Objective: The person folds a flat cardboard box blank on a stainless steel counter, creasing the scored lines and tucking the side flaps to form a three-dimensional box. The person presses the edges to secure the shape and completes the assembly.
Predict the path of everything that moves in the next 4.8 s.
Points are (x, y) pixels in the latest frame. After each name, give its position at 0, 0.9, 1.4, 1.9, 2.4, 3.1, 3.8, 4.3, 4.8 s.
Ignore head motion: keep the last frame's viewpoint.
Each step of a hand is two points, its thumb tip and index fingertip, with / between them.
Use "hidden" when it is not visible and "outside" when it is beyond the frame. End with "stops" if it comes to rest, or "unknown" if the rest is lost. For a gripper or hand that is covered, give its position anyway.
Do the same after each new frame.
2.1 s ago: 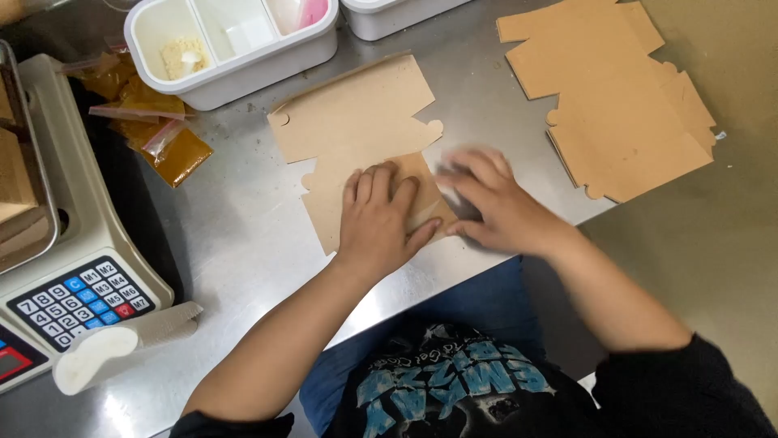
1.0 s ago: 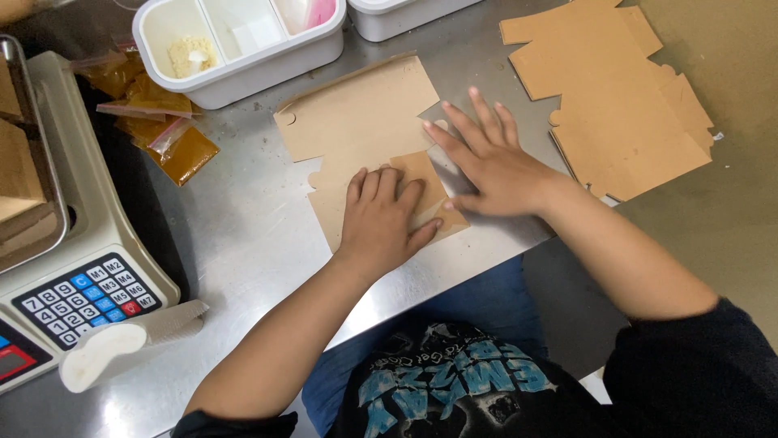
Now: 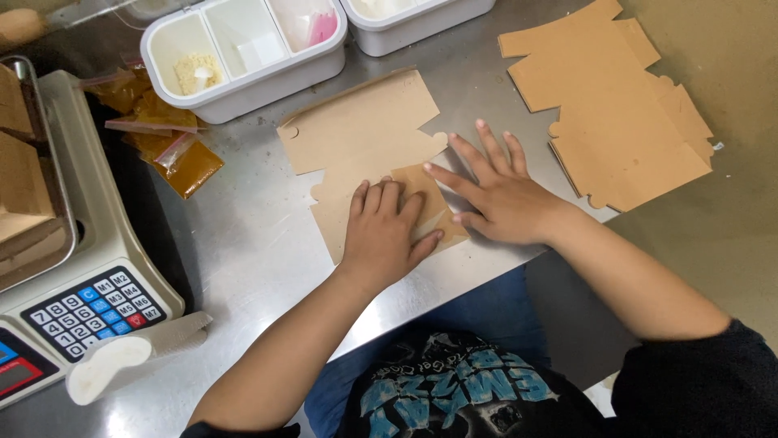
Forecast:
right hand: (454, 212)/(425, 168) (459, 223)/(429, 179) (421, 156)/(399, 114) (453, 216)/(428, 175) (426, 167)/(400, 128) (421, 157)/(397, 121) (435, 184)/(409, 149) (454, 226)/(424, 191) (422, 154)/(398, 114)

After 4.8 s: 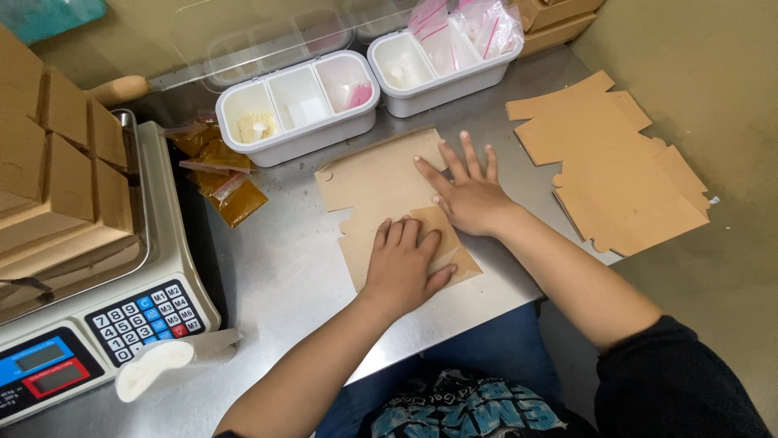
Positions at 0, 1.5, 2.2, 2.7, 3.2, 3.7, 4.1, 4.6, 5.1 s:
left hand: (454, 269)/(437, 236) (455, 267)/(438, 235) (373, 291)/(340, 251) (339, 286)/(330, 260) (357, 270)/(345, 243) (411, 288)/(399, 260) (400, 289)/(390, 260) (407, 303)/(393, 272) (399, 271)/(385, 241)
right hand: (438, 196)/(418, 163) (440, 208)/(421, 178) (448, 271)/(451, 212) (395, 307)/(395, 256) (396, 306)/(395, 252) (409, 304)/(404, 263) (407, 306)/(406, 263) (415, 298)/(416, 260) (417, 296)/(417, 261)

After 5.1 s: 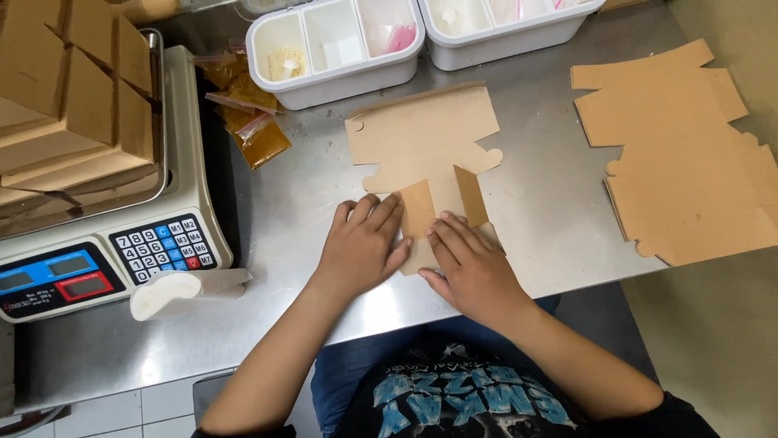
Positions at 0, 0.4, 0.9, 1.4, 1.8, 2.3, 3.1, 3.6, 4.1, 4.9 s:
left hand: (408, 242)/(400, 208) (415, 284)/(406, 246) (413, 266)/(404, 230) (413, 232)/(401, 197) (418, 275)/(409, 240) (415, 272)/(405, 245) (399, 226)/(395, 195) (406, 245)/(402, 208) (387, 281)/(382, 239) (407, 295)/(411, 272)
right hand: (423, 271)/(429, 235) (421, 275)/(429, 237) (424, 272)/(430, 236) (428, 270)/(432, 237) (430, 270)/(432, 240) (432, 268)/(433, 239) (433, 267)/(434, 238) (435, 268)/(434, 240) (433, 270)/(432, 240) (422, 255)/(424, 238)

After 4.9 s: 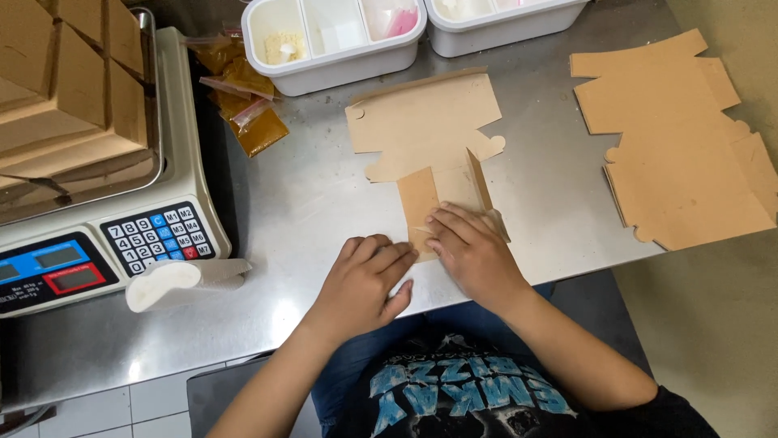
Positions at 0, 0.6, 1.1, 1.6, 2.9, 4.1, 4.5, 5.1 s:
left hand: (414, 281)/(416, 258) (407, 207)/(397, 187) (409, 287)/(419, 279) (407, 241)/(409, 237) (413, 240)/(413, 237) (401, 213)/(405, 210) (408, 213)/(415, 206) (406, 228)/(408, 223)

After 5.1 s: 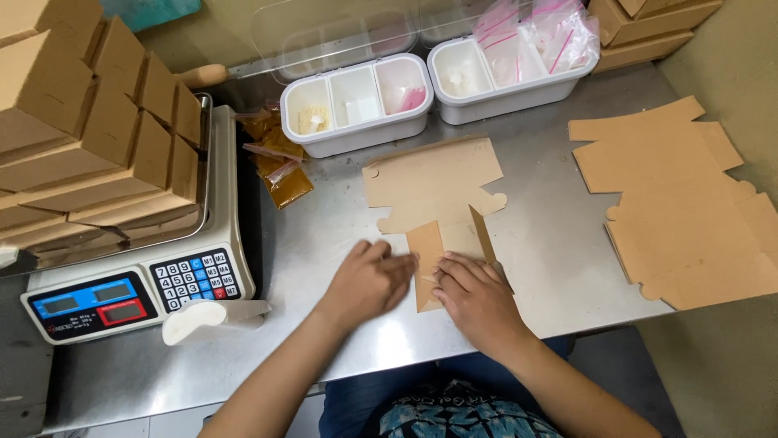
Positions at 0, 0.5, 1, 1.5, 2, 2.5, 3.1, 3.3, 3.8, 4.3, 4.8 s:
left hand: (408, 277)/(411, 273) (409, 306)/(410, 304) (409, 290)/(416, 277) (419, 299)/(423, 289) (411, 296)/(418, 279) (422, 286)/(418, 283) (408, 310)/(417, 306) (402, 268)/(412, 264) (417, 325)/(426, 312) (411, 281)/(415, 270) (402, 249)/(403, 246)

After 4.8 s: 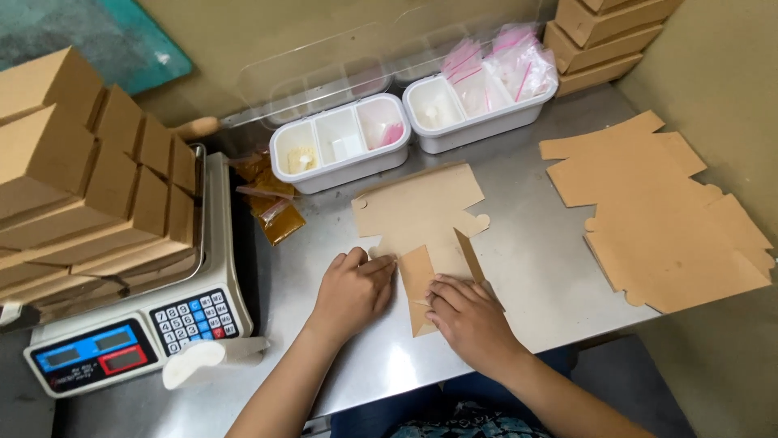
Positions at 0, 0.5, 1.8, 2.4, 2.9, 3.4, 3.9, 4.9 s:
left hand: (389, 274)/(391, 271) (408, 336)/(417, 325) (411, 345)/(417, 335) (387, 282)/(395, 274) (393, 284)/(399, 272) (404, 313)/(405, 289) (424, 348)/(428, 292) (442, 330)/(436, 265)
right hand: (429, 314)/(427, 301) (428, 314)/(426, 301) (427, 314)/(425, 301) (421, 311)/(425, 298) (419, 312)/(420, 298) (465, 324)/(484, 261) (468, 310)/(466, 258) (447, 294)/(450, 254)

